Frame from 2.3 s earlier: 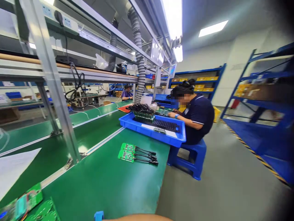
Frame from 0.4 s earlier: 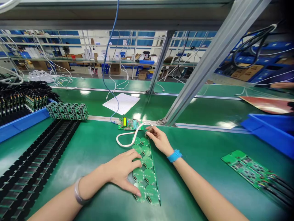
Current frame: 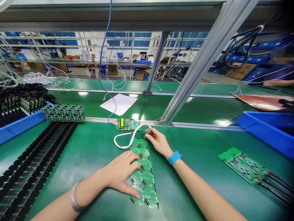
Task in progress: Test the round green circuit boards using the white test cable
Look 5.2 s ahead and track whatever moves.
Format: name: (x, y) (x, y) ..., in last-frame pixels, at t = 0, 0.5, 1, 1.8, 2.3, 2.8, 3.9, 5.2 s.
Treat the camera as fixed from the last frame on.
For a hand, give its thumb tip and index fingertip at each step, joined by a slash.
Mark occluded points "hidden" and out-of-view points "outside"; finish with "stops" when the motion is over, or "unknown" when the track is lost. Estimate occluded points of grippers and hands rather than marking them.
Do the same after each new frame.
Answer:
left hand: (144, 206)/(141, 171) (144, 205)/(141, 170) (145, 205)/(141, 170) (142, 191)/(142, 159) (140, 194)/(143, 159) (140, 192)/(143, 161) (138, 188)/(143, 162) (141, 191)/(143, 162)
right hand: (146, 134)/(146, 134) (145, 135)/(145, 133) (144, 135)/(143, 134) (144, 135)/(142, 134) (144, 135)/(142, 134) (144, 134)/(142, 135) (143, 134)/(142, 133) (148, 143)/(148, 141)

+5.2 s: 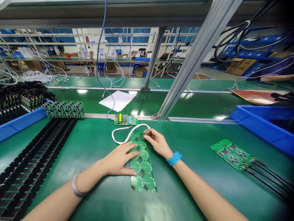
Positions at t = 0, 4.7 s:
left hand: (137, 179)/(140, 155) (138, 211)/(137, 184)

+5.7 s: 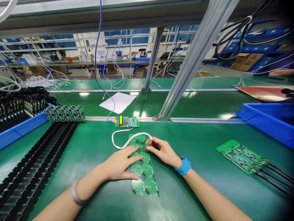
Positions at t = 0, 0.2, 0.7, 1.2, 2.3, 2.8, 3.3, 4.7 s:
panel of round green circuit boards: (144, 166) (143, 166) (142, 166) (139, 162) hidden (139, 161) stops
white test cable with probe: (126, 145) (125, 145) (124, 143) (122, 141) (122, 141) (122, 141) (122, 141) (123, 143)
right hand: (146, 147)/(147, 146) (146, 147)/(147, 146) (144, 148)/(145, 149) (141, 144)/(141, 144) (142, 144)/(140, 143) (142, 144)/(140, 143) (143, 144)/(141, 143) (143, 155)/(145, 155)

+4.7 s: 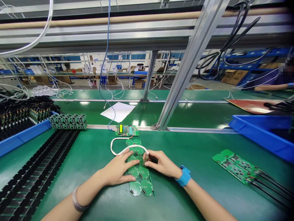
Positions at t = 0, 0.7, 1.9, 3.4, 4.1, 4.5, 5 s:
left hand: (135, 182)/(139, 161) (136, 183)/(140, 162) (136, 198)/(138, 160) stops
right hand: (143, 162)/(145, 163) (143, 162)/(145, 163) (141, 160)/(143, 161) (145, 164)/(146, 164) (146, 174)/(146, 174) stops

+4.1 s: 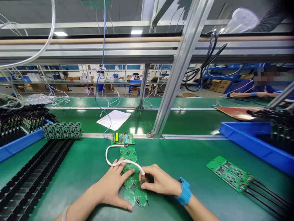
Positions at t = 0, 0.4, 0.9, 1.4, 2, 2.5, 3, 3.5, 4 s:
panel of round green circuit boards: (133, 176) (134, 176) (134, 176) (133, 176) (133, 176) (133, 177) (133, 178) (133, 177) (122, 179)
white test cable with probe: (119, 163) (119, 163) (119, 163) (119, 163) (119, 163) (118, 163) (119, 164) (119, 163) (141, 145)
right hand: (142, 186)/(143, 186) (140, 187)/(142, 186) (142, 187)/(142, 185) (141, 187)/(143, 185) (141, 187)/(143, 185) (140, 187)/(143, 185) (140, 186)/(143, 185) (141, 183)/(143, 180) (153, 148)/(154, 148)

